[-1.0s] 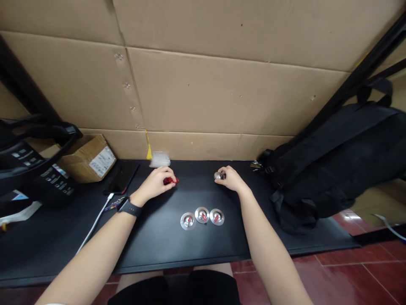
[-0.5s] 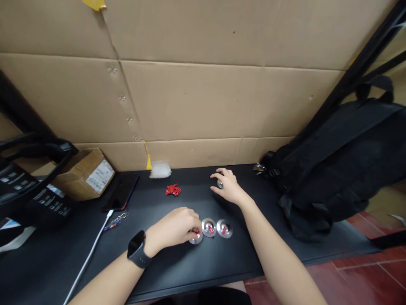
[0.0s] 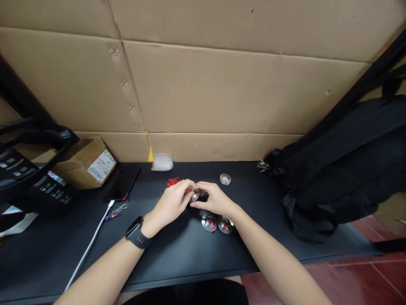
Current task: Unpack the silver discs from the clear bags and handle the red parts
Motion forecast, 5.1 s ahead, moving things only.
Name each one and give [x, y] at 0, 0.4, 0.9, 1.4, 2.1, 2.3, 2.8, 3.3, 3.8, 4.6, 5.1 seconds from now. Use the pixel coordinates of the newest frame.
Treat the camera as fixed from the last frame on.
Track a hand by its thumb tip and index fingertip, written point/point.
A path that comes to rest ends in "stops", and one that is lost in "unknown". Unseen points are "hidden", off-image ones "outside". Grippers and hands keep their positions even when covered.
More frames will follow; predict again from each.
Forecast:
silver disc: [197, 196] [198, 194] [195, 186] [196, 185] [225, 178] stops
silver disc: [209, 222] [209, 222] [209, 222] [209, 222] [209, 222] [209, 222] [203, 211] [193, 190] [193, 187] [191, 189] [195, 187]
small red part: [190, 191] [193, 188] [199, 186] [192, 189] [176, 182] hidden hidden hidden hidden hidden hidden
small red part: [212, 225] [212, 225] [212, 225] [212, 225] [212, 225] [212, 225] [205, 211] [191, 187] [193, 182] [195, 185] [198, 183]
left hand: [192, 192]/[195, 192] [193, 190]/[193, 189] [189, 185]/[187, 180] [188, 192]/[187, 183] [172, 185]/[175, 184] [183, 192]/[186, 189] [204, 207]/[207, 211] [190, 189]/[191, 191] [190, 188]/[189, 180] [190, 192]/[189, 179] [187, 190]/[193, 181]
right hand: [191, 205]/[190, 195] [192, 204]/[187, 192] [194, 192]/[195, 179] [196, 192]/[198, 181] [223, 179]/[224, 176] [223, 181]/[223, 177] [217, 183]/[215, 174] [189, 202]/[189, 190] [194, 194]/[195, 183] [194, 197]/[200, 185] [198, 194]/[203, 185]

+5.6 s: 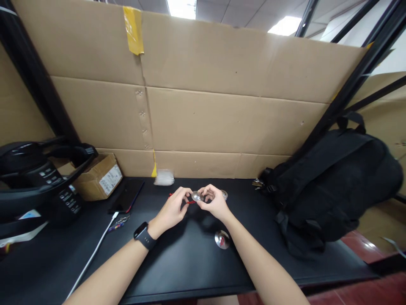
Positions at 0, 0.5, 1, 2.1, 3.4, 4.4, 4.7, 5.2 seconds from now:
silver disc: [197, 197] [221, 193] [222, 194] [219, 194] hidden hidden hidden hidden
silver disc: [222, 240] [222, 240] [222, 240] [193, 206] [208, 189] [223, 196] stops
small red part: [192, 202] [177, 191] hidden hidden hidden hidden hidden hidden
small red part: [223, 242] [223, 242] [223, 242] [193, 203] [179, 189] hidden hidden hidden
left hand: [187, 204]/[194, 196] [174, 195]/[178, 190] [213, 243]/[225, 234] [195, 209]/[199, 203] [176, 195]/[179, 194] [182, 205]/[180, 187] [181, 203]/[182, 191] [177, 206]/[174, 187]
right hand: [198, 202]/[205, 196] [219, 196]/[222, 193] [222, 197]/[223, 194] [198, 204]/[198, 206] [204, 195]/[208, 188] [221, 201]/[221, 193] [219, 198]/[219, 191] [217, 199]/[219, 191]

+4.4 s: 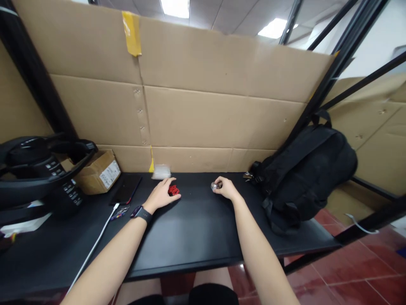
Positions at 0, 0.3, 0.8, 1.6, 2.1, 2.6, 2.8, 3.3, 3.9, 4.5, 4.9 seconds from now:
left hand: [179, 194]/[177, 179] [177, 193]/[179, 183] [174, 196]/[171, 178] [162, 199]/[155, 190] [168, 203]/[156, 190] [169, 201]/[158, 186] [166, 193]/[159, 179] [166, 177]/[163, 170] [173, 185]/[173, 184] [174, 186]/[174, 187] [175, 179]/[176, 180]
right hand: [214, 190]/[215, 184] [213, 188]/[213, 182] [211, 189]/[213, 182] [215, 196]/[222, 188] [212, 198]/[223, 189] [211, 192]/[222, 183] [214, 185]/[221, 176] [219, 174]/[221, 168] [214, 186]/[212, 180] [215, 188]/[212, 184] [209, 183]/[208, 177]

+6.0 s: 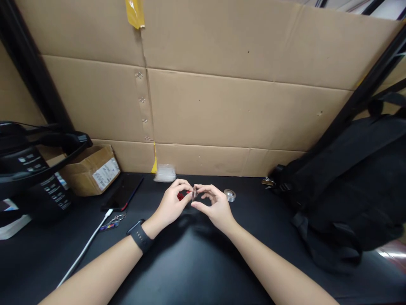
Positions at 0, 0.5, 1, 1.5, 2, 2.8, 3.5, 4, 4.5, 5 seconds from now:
silver disc: [230, 195] [230, 195] [230, 195] [230, 195] [230, 195] [229, 193] [198, 190] [195, 194] [196, 193] [196, 198]
silver disc: [195, 193] [195, 193] [195, 194] [194, 202] [199, 211] [202, 212] stops
small red part: [191, 191] [193, 193] [196, 195] [196, 199] [201, 209] stops
small red part: hidden hidden hidden hidden hidden [177, 194] [193, 190] [192, 193] [196, 194] [193, 197]
left hand: [193, 193]/[195, 196] [189, 196]/[192, 196] [191, 195]/[193, 196] [196, 203]/[199, 199] [174, 191]/[175, 190] [179, 195]/[179, 197] [192, 190]/[193, 191] [196, 194]/[197, 195] [195, 193]/[196, 195] [198, 197]/[200, 192]
right hand: [193, 205]/[198, 193] [192, 205]/[196, 194] [196, 197]/[197, 197] [198, 197]/[198, 201] [202, 206]/[205, 208] [230, 200]/[227, 191] [196, 201]/[199, 185] [194, 206]/[198, 190] [198, 198]/[198, 199] [201, 197]/[201, 200]

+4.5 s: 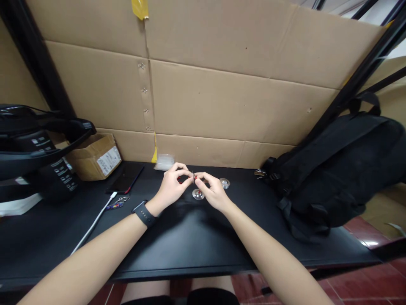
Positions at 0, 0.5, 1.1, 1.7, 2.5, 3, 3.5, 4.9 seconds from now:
silver disc: [193, 178] [194, 182] [190, 186] [194, 182] [206, 176] [212, 171] stops
silver disc: [198, 194] [198, 194] [198, 194] [197, 184] [207, 177] [213, 173] stops
small red part: [200, 192] [200, 192] [201, 190] [202, 181] [210, 179] [215, 175] [215, 176] [218, 175]
small clear plastic bag: hidden hidden hidden hidden [166, 163] [168, 167] [162, 179] [206, 199]
left hand: [193, 178]/[193, 180] [196, 181]/[197, 177] [190, 184]/[189, 185] [193, 180]/[192, 183] [164, 172]/[167, 172] [169, 166]/[172, 167] [162, 179]/[165, 170] [199, 204]/[211, 206]
right hand: [196, 182]/[195, 183] [199, 181]/[198, 184] [200, 194]/[199, 194] [197, 182]/[197, 176] [203, 182]/[204, 172] [208, 176]/[210, 168] [208, 178]/[209, 170] [210, 181]/[209, 172]

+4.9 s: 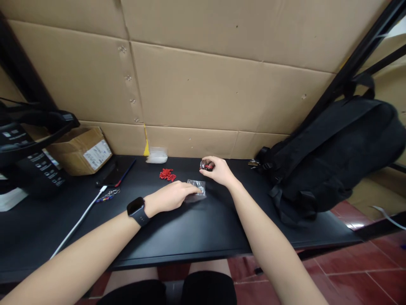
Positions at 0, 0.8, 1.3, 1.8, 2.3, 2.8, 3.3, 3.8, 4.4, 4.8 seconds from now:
silver disc: [205, 164] hidden hidden [197, 187] [197, 185] [196, 178] [193, 177] stops
silver disc: [206, 165] hidden hidden [198, 188] [198, 186] [197, 179] [194, 178] stops
small red part: [210, 166] [210, 185] [210, 188] [200, 186] [199, 180] [197, 176] hidden hidden hidden [195, 176]
small clear plastic bag: [197, 190] [195, 181] [195, 182] [192, 180] [192, 181] [194, 182] [192, 181] [192, 175] stops
left hand: [189, 194]/[202, 196] [194, 204]/[203, 196] [194, 205]/[204, 197] [192, 204]/[202, 197] [192, 205]/[201, 199] [190, 203]/[199, 199] [178, 188]/[187, 188] [184, 180]/[184, 183] [179, 184]/[189, 187] [178, 183]/[191, 181]
right hand: [201, 172]/[201, 163] [207, 196]/[205, 187] [205, 199]/[206, 192] [202, 192]/[197, 185] [199, 185]/[194, 179] [198, 180]/[198, 176] [203, 184]/[199, 177] [201, 180]/[201, 182] [197, 181]/[192, 176] [200, 176]/[197, 170]

